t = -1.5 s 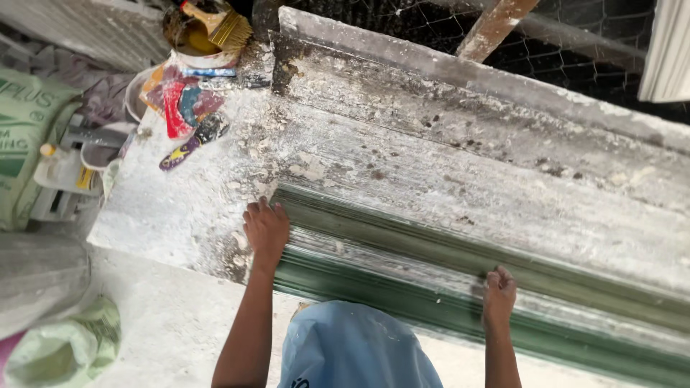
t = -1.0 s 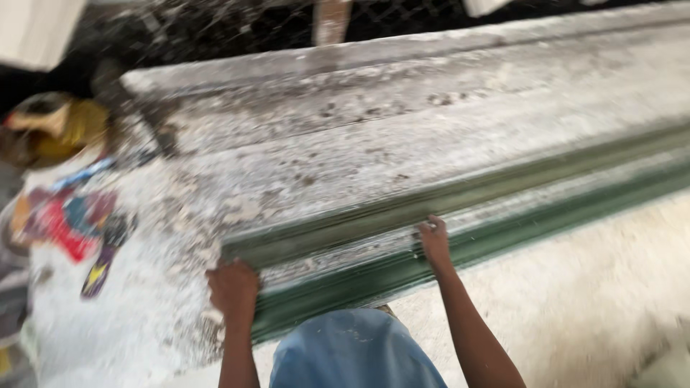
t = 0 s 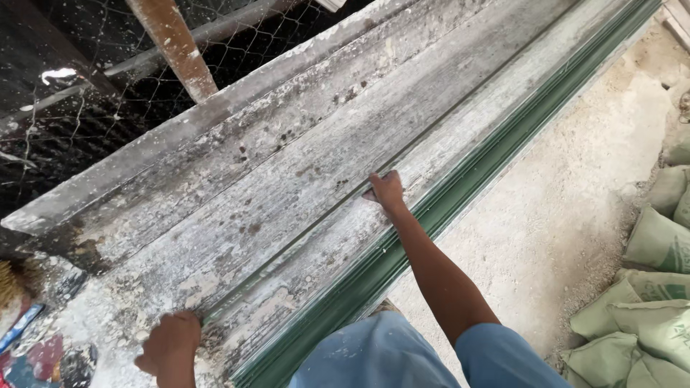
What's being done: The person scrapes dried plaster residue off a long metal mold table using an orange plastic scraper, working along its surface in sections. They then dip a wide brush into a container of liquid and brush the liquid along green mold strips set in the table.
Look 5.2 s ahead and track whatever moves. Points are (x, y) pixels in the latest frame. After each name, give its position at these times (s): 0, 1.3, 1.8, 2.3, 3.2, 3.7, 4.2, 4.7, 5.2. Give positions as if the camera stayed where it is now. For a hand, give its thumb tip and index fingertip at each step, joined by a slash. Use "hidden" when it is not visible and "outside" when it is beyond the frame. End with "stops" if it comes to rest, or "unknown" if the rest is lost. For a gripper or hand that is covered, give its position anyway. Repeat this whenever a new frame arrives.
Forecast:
long olive-green mold strip: (401, 154) (379, 111) (332, 95) (294, 90) (306, 82) stops
long dark green mold strip: (458, 188) (458, 188) (458, 188) (458, 188) (399, 236) (440, 212) (444, 181) (440, 173) (412, 197)
left hand: (179, 313)/(165, 328) (265, 191)/(266, 184) (235, 173)/(225, 167) (229, 149)/(204, 133) (249, 384)/outside (223, 387)/outside (342, 269)/(325, 244) (348, 264)/(335, 261) (328, 269)/(332, 255)
right hand: (368, 169)/(378, 171) (447, 52)/(447, 55) (396, 48)/(409, 48) (372, 117)/(370, 109) (416, 245)/(425, 224) (434, 224)/(424, 229) (388, 188)/(408, 193) (424, 201)/(410, 208) (498, 109)/(499, 115)

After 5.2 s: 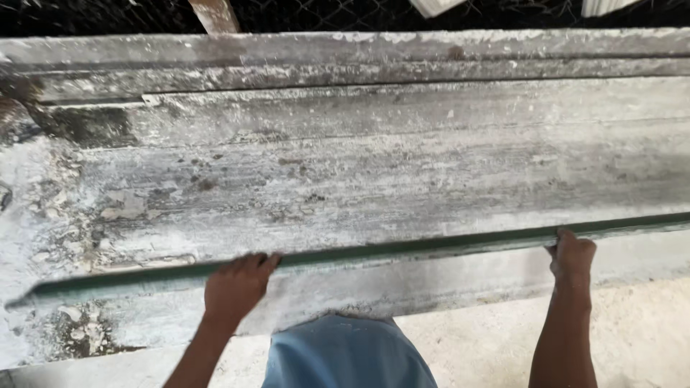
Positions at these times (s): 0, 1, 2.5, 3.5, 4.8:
long dark green mold strip: (399, 251) (365, 93) (391, 81) (31, 156) (31, 156)
putty knife with purple and yellow handle: outside outside outside outside (49, 325)
left hand: (260, 267)/(274, 257) (260, 137)/(241, 98) (260, 121)/(255, 99) (289, 211)/(274, 186) outside/(35, 333)
right hand: (558, 223)/(556, 230) (517, 104)/(530, 115) (527, 87)/(549, 107) (287, 171)/(260, 179) (194, 348)/(208, 329)

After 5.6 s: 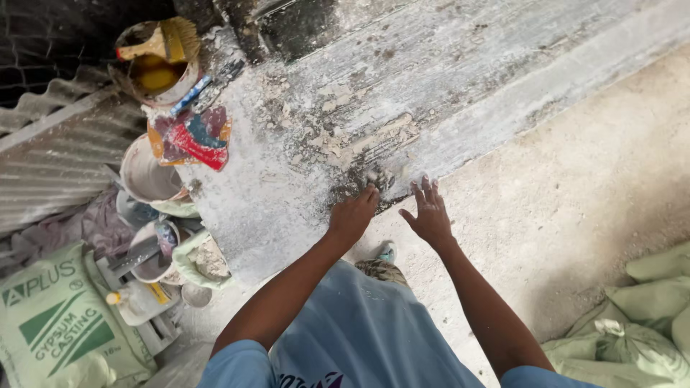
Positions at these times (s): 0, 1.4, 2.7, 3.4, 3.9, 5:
putty knife with purple and yellow handle: (371, 189) (377, 156) (394, 144) (289, 211) (383, 135) (259, 189)
left hand: (360, 210)/(369, 194) (362, 175)/(373, 163) (380, 172)/(391, 154) (271, 244)/(284, 217) (385, 149)/(387, 143) (246, 210)/(259, 184)
right hand: (399, 211)/(414, 181) (421, 147)/(437, 136) (429, 152)/(441, 140) (427, 149)/(442, 137) (425, 141)/(445, 123) (393, 144)/(393, 123)

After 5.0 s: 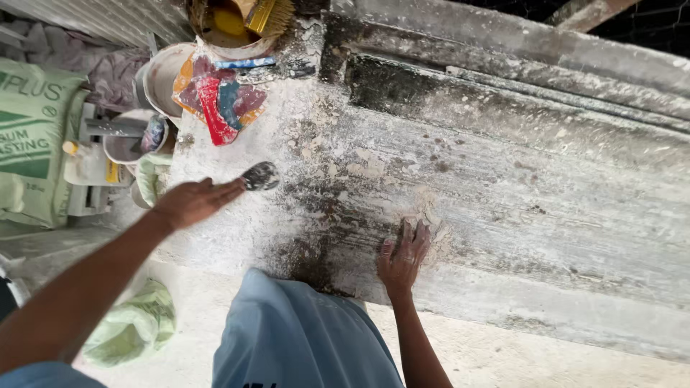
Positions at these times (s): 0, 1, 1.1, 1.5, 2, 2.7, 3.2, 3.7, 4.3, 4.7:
putty knife with purple and yellow handle: (250, 180) (307, 154) (363, 165) (279, 124) (339, 167) (284, 125) (260, 107) (227, 106) stops
orange plastic scraper: (189, 86) (189, 86) (189, 86) (189, 86) (189, 86) (192, 81) (149, 108) (175, 155) (159, 188) (153, 180)
left hand: (223, 190)/(251, 178) (300, 167)/(315, 162) (351, 181)/(356, 178) (251, 139)/(279, 133) (342, 185)/(344, 187) (217, 100)/(225, 107) (174, 111)/(176, 132) (191, 179)/(189, 161) (181, 194)/(186, 187) (190, 202)/(201, 185)
right hand: (390, 238)/(406, 220) (381, 232)/(397, 220) (385, 233)/(400, 220) (377, 233)/(393, 220) (381, 225)/(389, 213) (293, 143)/(311, 127) (285, 139)/(295, 114) (231, 168)/(242, 145) (287, 178)/(289, 173) (353, 208)/(357, 196)

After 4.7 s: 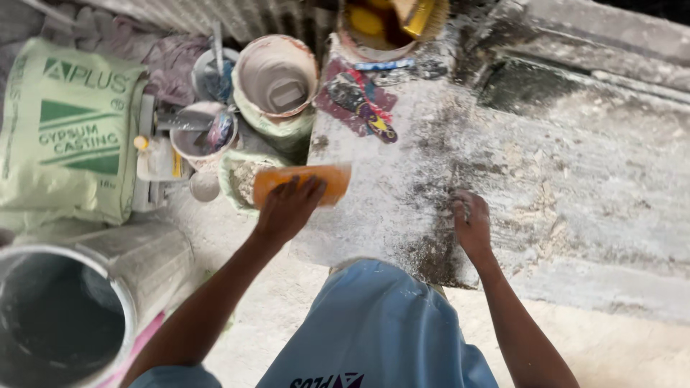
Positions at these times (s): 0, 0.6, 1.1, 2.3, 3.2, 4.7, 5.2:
orange plastic scraper: (303, 185) (448, 198) (437, 105) (496, 193) (600, 205) (523, 251) (488, 278)
left hand: (310, 202)/(320, 185) (439, 216)/(447, 214) (436, 121)/(427, 112) (475, 169)/(465, 155) (594, 179)/(587, 162) (507, 232)/(506, 209) (478, 250)/(468, 233)
right hand: (458, 204)/(460, 193) (475, 233)/(479, 224) (511, 240)/(515, 229) (567, 225)/(572, 201) (605, 234)/(618, 215) (599, 255)/(604, 242) (600, 312)/(600, 304)

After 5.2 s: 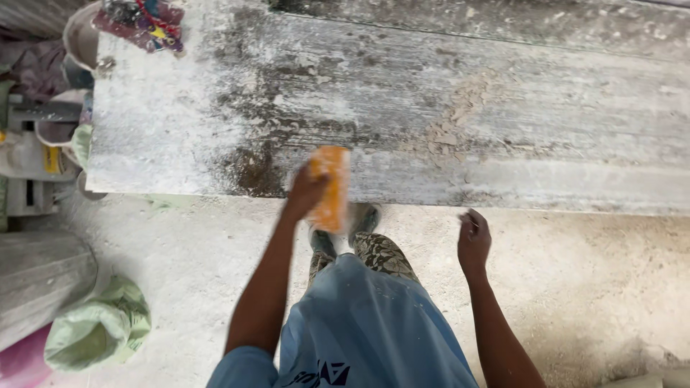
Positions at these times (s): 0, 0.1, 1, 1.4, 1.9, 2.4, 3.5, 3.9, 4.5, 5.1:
orange plastic scraper: (329, 190) (362, 181) (369, 148) (464, 144) (314, 180) (358, 163) (454, 181) (465, 195) (422, 197) (467, 188)
left hand: (329, 172)/(323, 160) (358, 164)/(347, 145) (377, 128)/(368, 109) (469, 125)/(457, 103) (316, 177)/(311, 173) (368, 156)/(365, 151) (449, 192)/(458, 191) (462, 210)/(475, 205) (417, 214)/(432, 210) (465, 204)/(478, 203)
right hand: (467, 217)/(469, 210) (463, 212)/(459, 211) (510, 209)/(483, 214) (498, 204)/(480, 212) (507, 225)/(494, 225) (504, 205)/(492, 205) (542, 237)/(538, 232) (503, 213)/(502, 206) (492, 204)/(493, 197) (514, 217)/(515, 213)

